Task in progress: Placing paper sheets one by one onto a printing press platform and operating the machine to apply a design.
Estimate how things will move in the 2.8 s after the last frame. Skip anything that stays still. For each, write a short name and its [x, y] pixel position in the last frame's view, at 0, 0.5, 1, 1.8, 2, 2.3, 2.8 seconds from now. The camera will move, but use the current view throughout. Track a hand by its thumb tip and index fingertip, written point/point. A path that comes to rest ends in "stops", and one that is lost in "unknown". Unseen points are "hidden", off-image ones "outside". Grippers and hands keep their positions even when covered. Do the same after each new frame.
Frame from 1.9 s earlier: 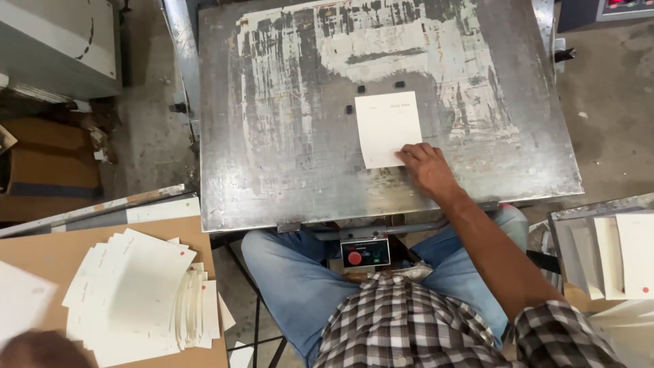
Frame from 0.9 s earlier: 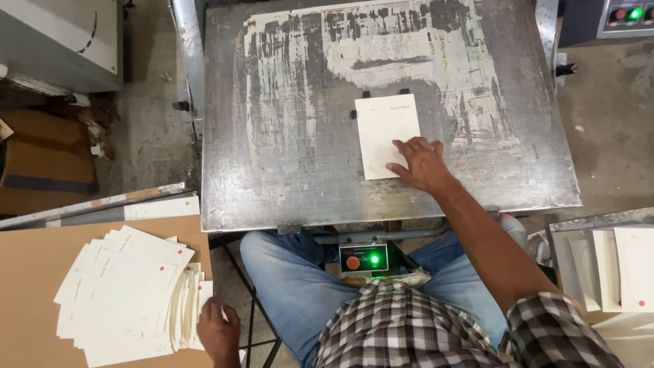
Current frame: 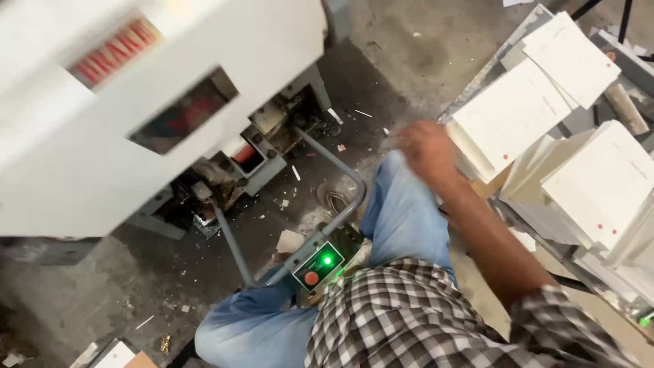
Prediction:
white printed paper sheet: hidden hidden hidden [236, 175] [216, 176] [103, 273] hidden
white printed paper sheet: [509, 116] [504, 112] [503, 113] [473, 70] [462, 55] [293, 154] [261, 160]
right hand: [396, 146]/[397, 138] [473, 154]/[487, 132] [477, 155]/[489, 133] unknown

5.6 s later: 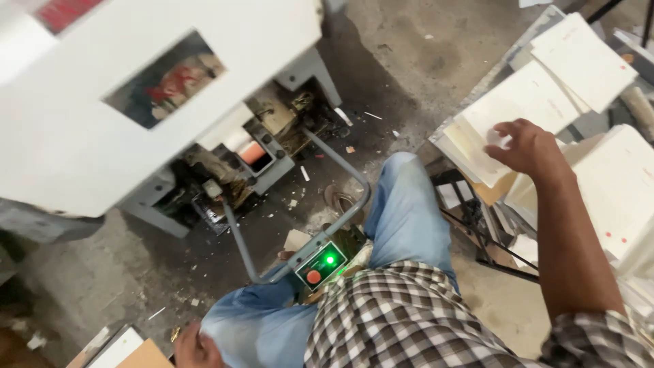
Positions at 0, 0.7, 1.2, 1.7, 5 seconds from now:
white printed paper sheet: hidden [237, 165] [154, 213] hidden outside
white printed paper sheet: [516, 110] [395, 124] [305, 134] [245, 167] [208, 124]
left hand: [205, 326]/[201, 317] [278, 190]/[262, 174] [144, 228]/[143, 230] unknown
right hand: [489, 151]/[499, 132] [524, 128]/[520, 127] [358, 161]/[343, 150] [301, 179]/[281, 175] unknown

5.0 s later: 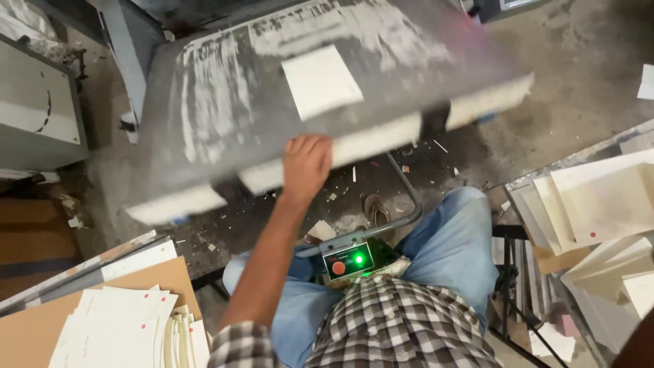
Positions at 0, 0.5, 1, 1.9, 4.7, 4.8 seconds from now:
white printed paper sheet: [321, 82] [333, 121] [31, 266] [125, 338] hidden hidden
white printed paper sheet: hidden [609, 126] [355, 142] [341, 135] [339, 122] [340, 130]
white printed paper sheet: [608, 199] [608, 199] [608, 199] [608, 199] [638, 173] [636, 173]
left hand: [330, 151]/[330, 142] [328, 150]/[328, 149] outside [163, 343]/[158, 346] unknown

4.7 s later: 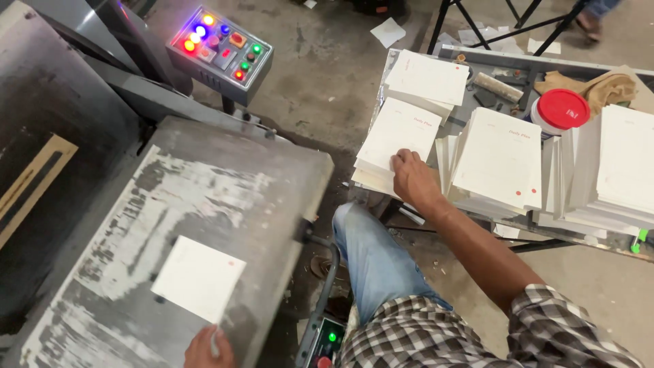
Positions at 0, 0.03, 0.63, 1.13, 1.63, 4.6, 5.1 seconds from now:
white printed paper sheet: [198, 278] [204, 283] [176, 273] outside outside outside outside
white printed paper sheet: [399, 135] [398, 135] [305, 116] [215, 288] [201, 290] [188, 297] [164, 325]
white printed paper sheet: hidden hidden [418, 139] [418, 139] [418, 139] [418, 139] [302, 129]
right hand: [401, 171]/[395, 160] [402, 169]/[396, 161] [356, 135]/[345, 124] [279, 273]/[256, 277] [264, 269]/[243, 274] unknown

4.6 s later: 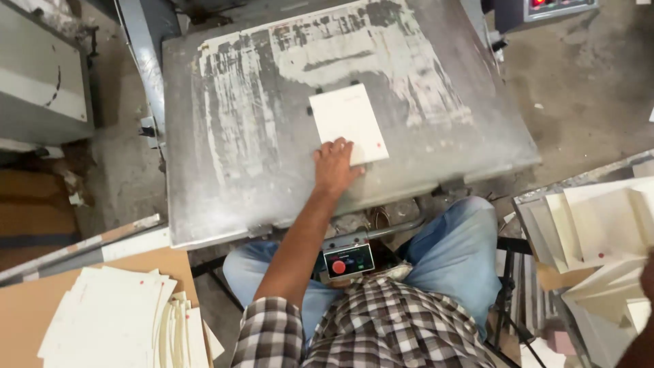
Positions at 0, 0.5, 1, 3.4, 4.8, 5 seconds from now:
white printed paper sheet: [348, 125] [326, 123] [9, 316] hidden [128, 339] [128, 339]
white printed paper sheet: [613, 220] [529, 100] [366, 143] hidden [359, 127] [351, 119]
white printed paper sheet: hidden [603, 224] [603, 224] outside hidden [592, 130]
left hand: [360, 167]/[353, 146] [297, 142]/[298, 144] [43, 344]/[42, 356] [248, 257]/[247, 251] [360, 166]/[362, 162] [336, 147]/[338, 145]

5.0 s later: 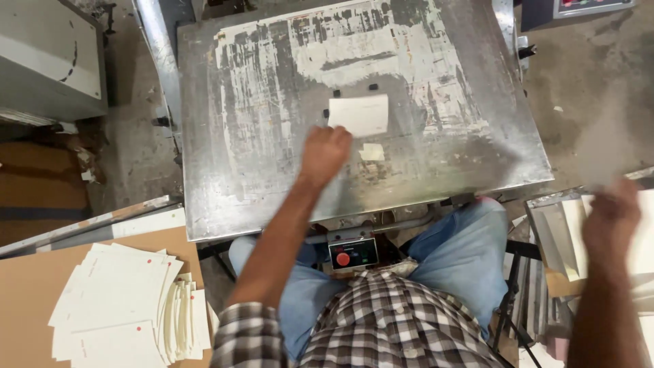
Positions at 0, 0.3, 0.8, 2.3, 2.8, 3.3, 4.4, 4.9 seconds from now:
white printed paper sheet: [359, 116] [172, 173] [112, 358] hidden hidden hidden [122, 351] [122, 351]
white printed paper sheet: [605, 143] [391, 145] [362, 128] [382, 8] hidden hidden [361, 127] [134, 188]
white printed paper sheet: [642, 230] [642, 230] [642, 230] [642, 230] outside outside outside [378, 144]
left hand: [342, 144]/[344, 143] [116, 184]/[119, 183] [162, 364]/outside unknown
right hand: [602, 198]/[594, 198] [414, 183]/[404, 167] [393, 161]/[378, 148] [457, 147]/[465, 133] [584, 236]/[625, 225] [597, 242]/[618, 230] [648, 232]/[635, 231] [399, 185]/[388, 165]

